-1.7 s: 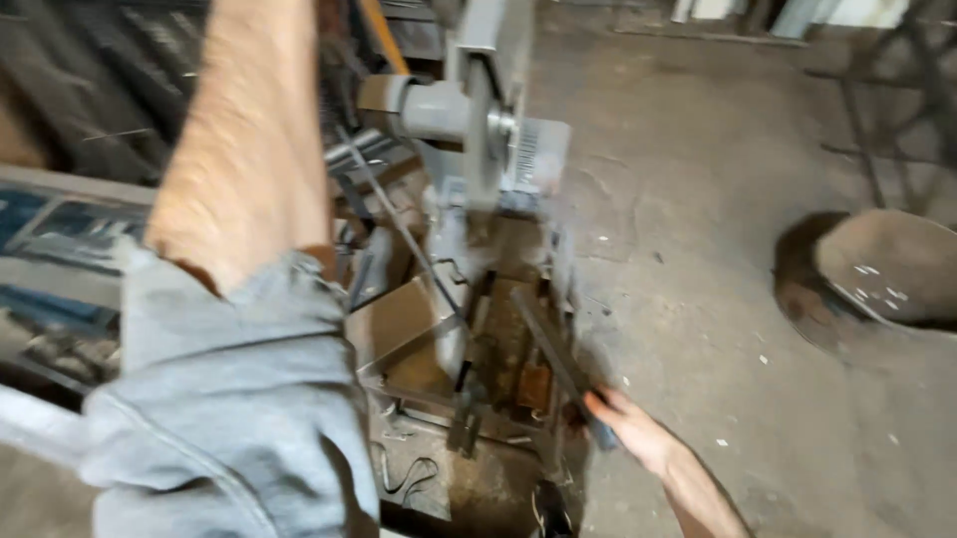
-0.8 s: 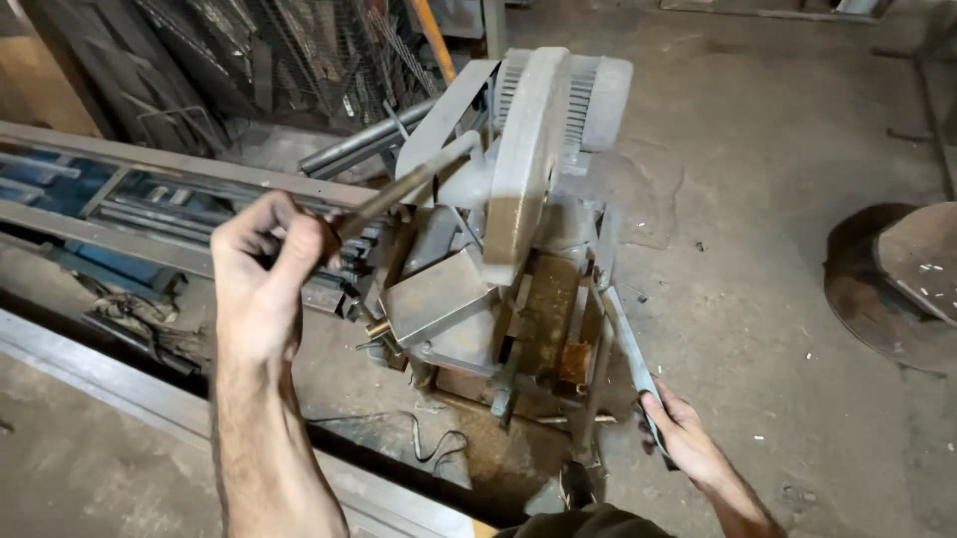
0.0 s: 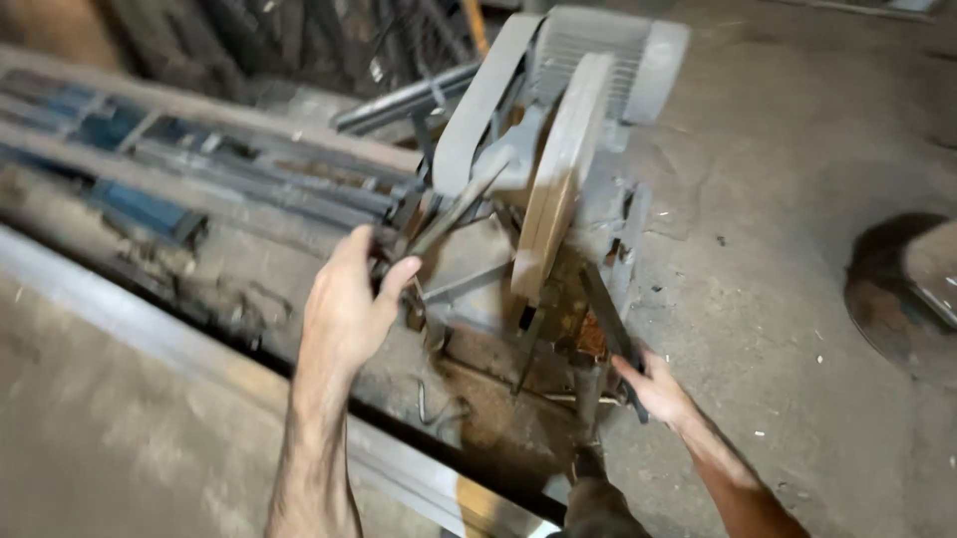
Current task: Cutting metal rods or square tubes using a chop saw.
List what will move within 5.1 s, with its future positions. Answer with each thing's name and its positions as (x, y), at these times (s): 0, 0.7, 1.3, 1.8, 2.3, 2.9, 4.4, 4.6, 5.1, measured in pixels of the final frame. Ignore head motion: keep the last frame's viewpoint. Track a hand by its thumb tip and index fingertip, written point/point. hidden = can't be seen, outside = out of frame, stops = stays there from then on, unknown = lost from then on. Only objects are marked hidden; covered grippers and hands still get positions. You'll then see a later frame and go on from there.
short square metal tube: (615, 341) (587, 294) (591, 285) (586, 283) stops
left hand: (417, 258)/(389, 246) (419, 269)/(373, 280) (413, 276)/(369, 287) (405, 278)/(366, 296) (398, 275)/(365, 289) (406, 275)/(367, 282) (396, 272)/(367, 292) (405, 273)/(367, 287) (410, 275)/(369, 287)
right hand: (616, 360)/(615, 352) (604, 318)/(605, 315) (607, 307)/(614, 300) (604, 306)/(613, 291) (605, 303)/(614, 289) (607, 303)/(615, 293) (607, 304)/(615, 281) stops

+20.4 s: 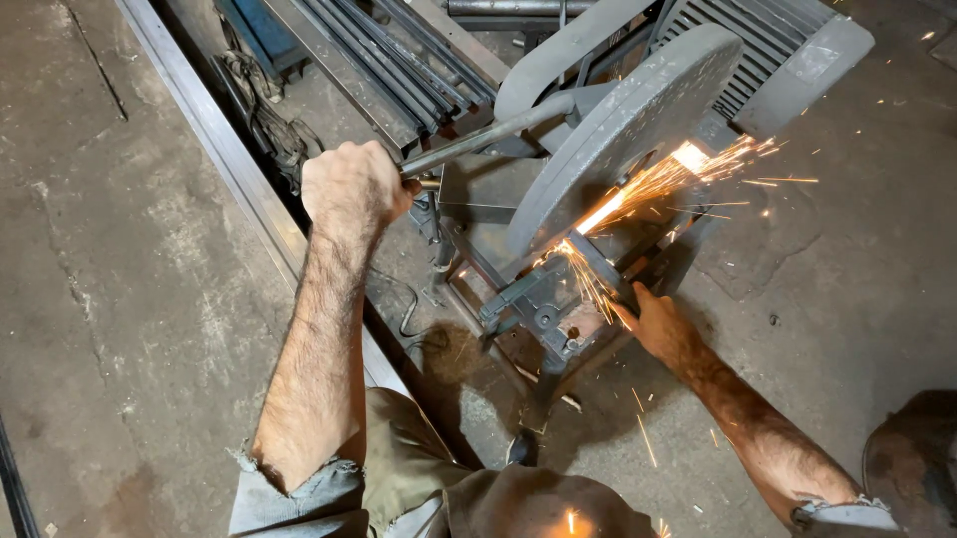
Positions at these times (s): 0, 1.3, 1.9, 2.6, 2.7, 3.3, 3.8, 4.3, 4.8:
left hand: (410, 186)/(368, 191) (417, 188)/(372, 189) (413, 189)/(372, 190) (415, 192)/(373, 188) (413, 192)/(372, 190) (414, 193)/(368, 195) (410, 189)/(367, 199) (441, 196)/(376, 188) (439, 197)/(375, 196)

